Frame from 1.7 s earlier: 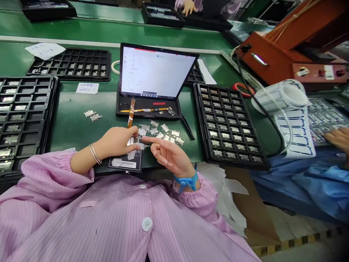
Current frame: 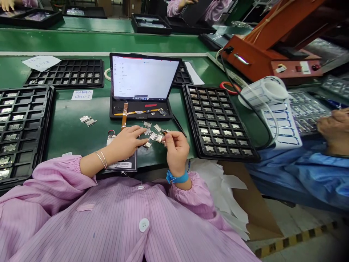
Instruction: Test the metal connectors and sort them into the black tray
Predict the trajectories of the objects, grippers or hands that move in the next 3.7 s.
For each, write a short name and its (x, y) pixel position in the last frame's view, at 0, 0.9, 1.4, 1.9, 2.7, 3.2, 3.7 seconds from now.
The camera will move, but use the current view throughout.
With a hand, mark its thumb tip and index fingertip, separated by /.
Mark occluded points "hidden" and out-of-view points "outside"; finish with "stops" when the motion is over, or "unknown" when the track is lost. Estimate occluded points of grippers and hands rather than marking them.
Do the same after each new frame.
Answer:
small silver metal connector: (91, 122) (116, 135) (133, 144) (136, 144) (136, 146) (137, 149) (91, 116)
left hand: (138, 141)/(147, 140) (105, 124)/(107, 119) (135, 140)/(136, 135) (135, 143)/(137, 137) (137, 146)/(140, 141) (139, 148)/(137, 148) (105, 119)/(103, 119)
right hand: (167, 134)/(165, 137) (148, 148)/(144, 145) (145, 140)/(146, 145) (142, 144)/(143, 149) (140, 147)/(141, 152) (138, 146)/(139, 150) (146, 138)/(146, 135)

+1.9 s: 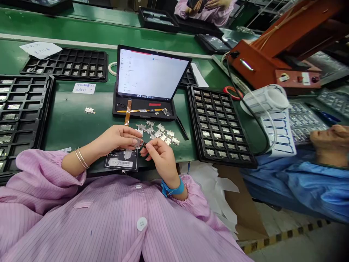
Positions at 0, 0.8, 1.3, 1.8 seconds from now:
small silver metal connector: (139, 143) (140, 145) (140, 149) (93, 110)
left hand: (139, 142)/(140, 136) (141, 146)/(143, 140) (142, 148)/(140, 148) (108, 115)/(106, 115)
right hand: (146, 144)/(146, 149) (143, 147)/(144, 152) (141, 146)/(142, 149) (150, 138)/(149, 135)

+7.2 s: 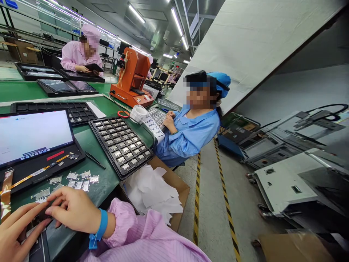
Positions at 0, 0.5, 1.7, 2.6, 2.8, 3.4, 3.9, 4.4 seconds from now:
small silver metal connector: hidden hidden hidden hidden hidden hidden (56, 195) (45, 217)
right hand: (36, 222)/(45, 204) (43, 213)/(47, 201) (51, 197)/(55, 192) (43, 213)/(28, 228) (44, 213)/(40, 197) (38, 217)/(40, 206) (56, 193)/(61, 196) (52, 205)/(58, 205)

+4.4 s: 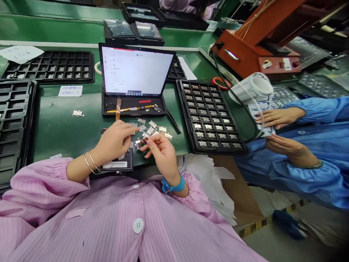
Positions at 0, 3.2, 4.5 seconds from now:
left hand: (129, 134)/(139, 131) (132, 140)/(129, 134) (135, 139)/(135, 135)

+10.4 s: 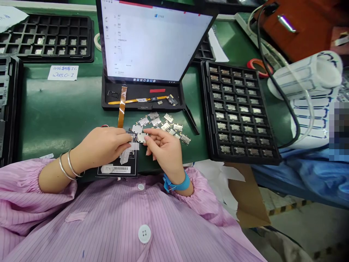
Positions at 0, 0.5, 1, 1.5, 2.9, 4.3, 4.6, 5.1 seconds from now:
left hand: (128, 143)/(128, 142) (130, 144)/(131, 145) (139, 143)/(142, 130) (140, 140)/(143, 136) unknown
right hand: (146, 136)/(143, 132) (144, 136)/(142, 131) (151, 134)/(144, 130) (147, 137)/(148, 126) (140, 145)/(142, 132) (143, 142)/(144, 133) (146, 136)/(147, 129) (150, 136)/(150, 129)

